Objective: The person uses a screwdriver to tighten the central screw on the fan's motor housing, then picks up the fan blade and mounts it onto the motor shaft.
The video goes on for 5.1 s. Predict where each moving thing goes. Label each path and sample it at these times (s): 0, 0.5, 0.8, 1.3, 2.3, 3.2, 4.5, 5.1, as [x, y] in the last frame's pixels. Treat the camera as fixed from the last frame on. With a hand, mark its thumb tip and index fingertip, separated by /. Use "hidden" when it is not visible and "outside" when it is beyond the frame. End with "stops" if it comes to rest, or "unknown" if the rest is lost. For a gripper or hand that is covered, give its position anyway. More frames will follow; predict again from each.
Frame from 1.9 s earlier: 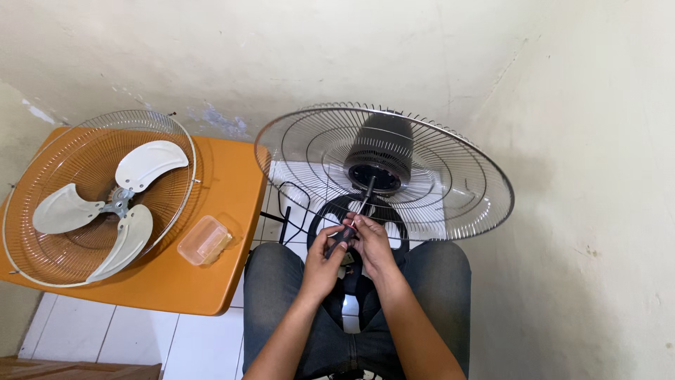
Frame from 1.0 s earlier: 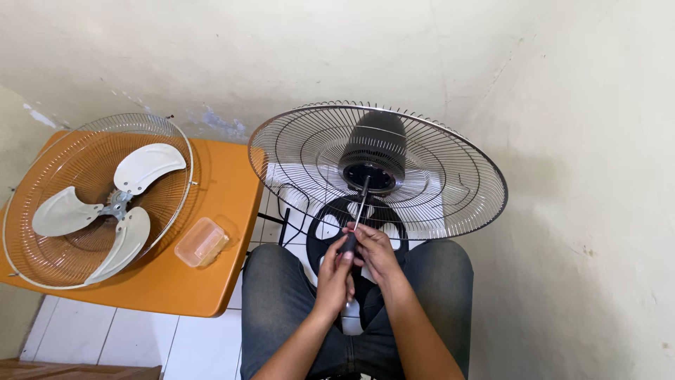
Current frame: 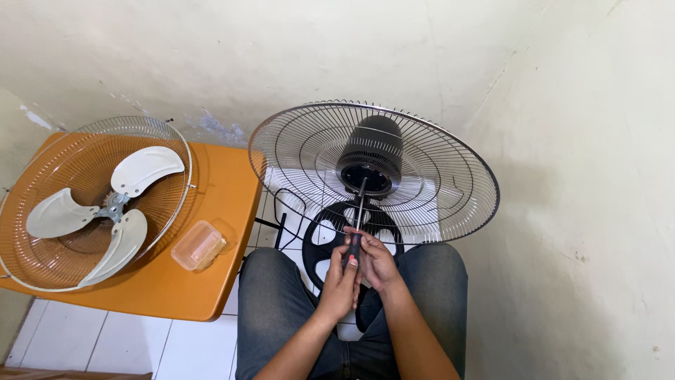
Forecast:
left hand: [355, 259]/[356, 251] [351, 259]/[354, 253] [360, 261]/[357, 255] [371, 264]/[355, 249] [352, 257]/[358, 253] [347, 260]/[354, 249] [358, 264]/[348, 251] [352, 259]/[351, 249]

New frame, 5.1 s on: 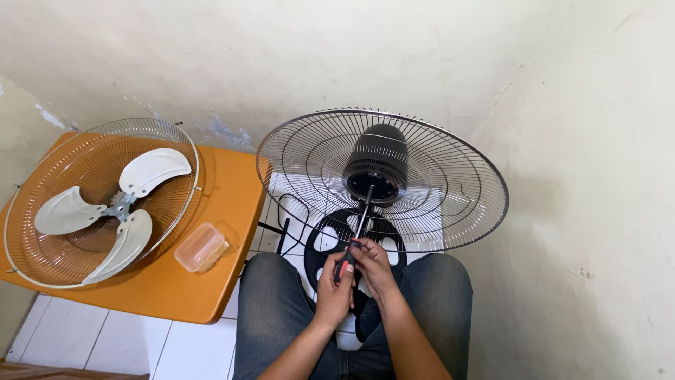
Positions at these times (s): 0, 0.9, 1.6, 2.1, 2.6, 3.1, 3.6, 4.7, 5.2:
black and red screwdriver: [351, 250] [355, 249] [356, 250] [358, 253] [346, 247] [334, 239] [341, 247] stops
left hand: [352, 267]/[351, 257] [366, 266]/[354, 256] [359, 273]/[350, 253] [348, 270]/[353, 260] [356, 269]/[346, 253] [332, 257]/[332, 241] [346, 263]/[336, 243] [339, 252]/[331, 238] [340, 253]/[333, 240]
right hand: [353, 249]/[350, 241] [360, 248]/[354, 235] [363, 249]/[359, 233] [359, 249]/[354, 236] [352, 247]/[351, 234] [356, 239]/[353, 226] [345, 246]/[340, 237] stops

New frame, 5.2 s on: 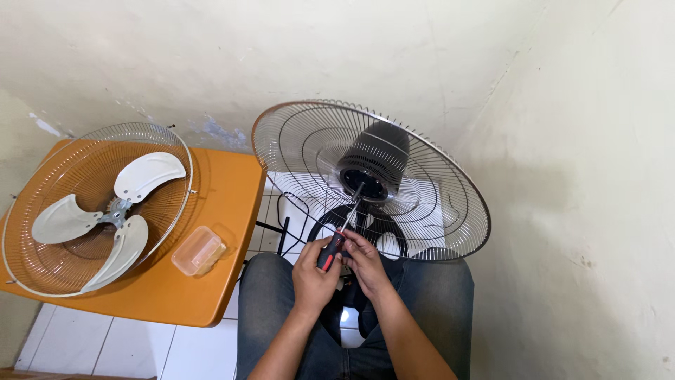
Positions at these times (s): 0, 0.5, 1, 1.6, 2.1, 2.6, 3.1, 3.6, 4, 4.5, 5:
black and red screwdriver: [336, 241] [341, 244] [344, 243] [344, 246] [347, 243] [351, 244] [348, 245] [353, 245] stops
left hand: [337, 251]/[329, 238] [347, 259]/[337, 241] [342, 260]/[344, 258] [334, 259]/[341, 251] [341, 257]/[344, 251] [357, 265]/[350, 260] [343, 260]/[350, 258] [343, 263]/[355, 261] [358, 267]/[351, 257] [350, 258]/[349, 249] [346, 260]/[353, 250]

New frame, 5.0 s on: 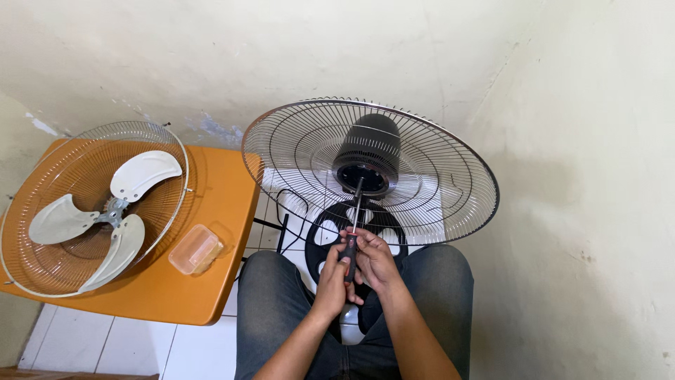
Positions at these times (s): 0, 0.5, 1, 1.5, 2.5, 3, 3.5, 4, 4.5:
black and red screwdriver: [352, 241] [338, 239] [348, 244] [350, 242] [344, 245] [351, 243] [346, 245] [340, 239] [340, 238]
left hand: [345, 258]/[351, 249] [342, 252]/[337, 238] [335, 262]/[343, 249] [351, 263]/[350, 255] [351, 256]/[345, 239] [346, 263]/[355, 255] [353, 264]/[343, 245] [329, 249]/[342, 240] [328, 245]/[340, 240]
right hand: [358, 237]/[349, 230] [350, 241]/[344, 232] [353, 242]/[347, 233] [358, 240]/[347, 229] [349, 243]/[346, 233] [356, 245]/[348, 230] [349, 242]/[346, 228] [367, 217]/[367, 207] [374, 192]/[354, 176]

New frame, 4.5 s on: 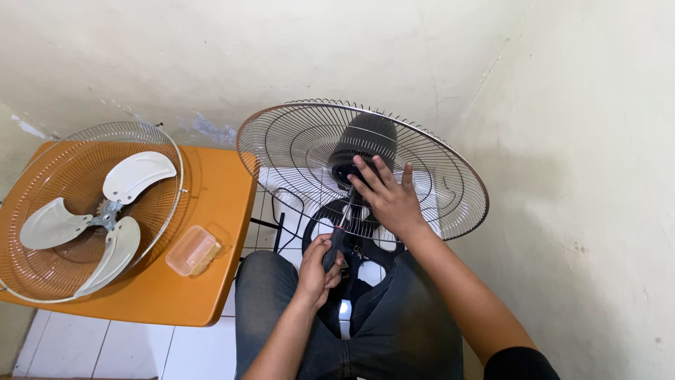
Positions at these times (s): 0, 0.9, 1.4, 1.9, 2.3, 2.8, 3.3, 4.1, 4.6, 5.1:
left hand: [327, 243]/[338, 237] [334, 237]/[330, 218] [325, 234]/[334, 226] [327, 238]/[333, 219] [320, 234]/[338, 231] [324, 237]/[335, 222] [329, 234]/[330, 217] [329, 236]/[345, 230] [333, 238]/[354, 238] [338, 238]/[342, 228]

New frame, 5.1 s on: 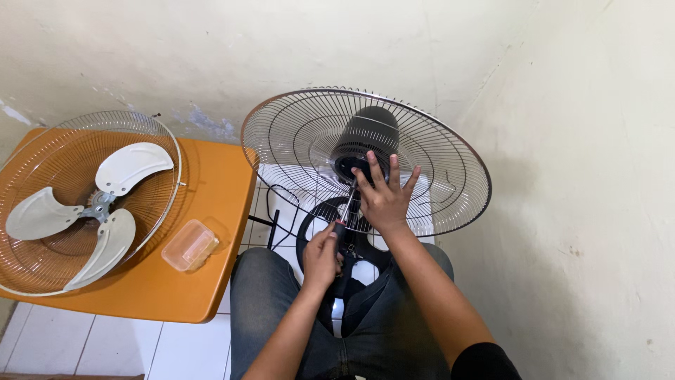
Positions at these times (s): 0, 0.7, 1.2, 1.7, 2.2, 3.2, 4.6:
black and red screwdriver: [340, 227] [337, 225] [337, 226] [340, 233] [343, 233] [324, 229] [304, 215]
black fan with rear wire grille: [362, 166] [360, 165] [360, 166] [363, 176] [358, 174] [349, 176] [337, 176]
left hand: [334, 233]/[338, 224] [338, 234]/[333, 216] [337, 230]/[340, 217] [343, 244]/[341, 224] [343, 251]/[338, 236] [317, 242]/[320, 227] [301, 225]/[303, 211]
right hand: [361, 181]/[355, 170] [362, 180]/[353, 169] [359, 183]/[352, 170] [347, 225]/[360, 191] [346, 233]/[350, 219] [351, 238]/[349, 232] [342, 240]/[336, 235]

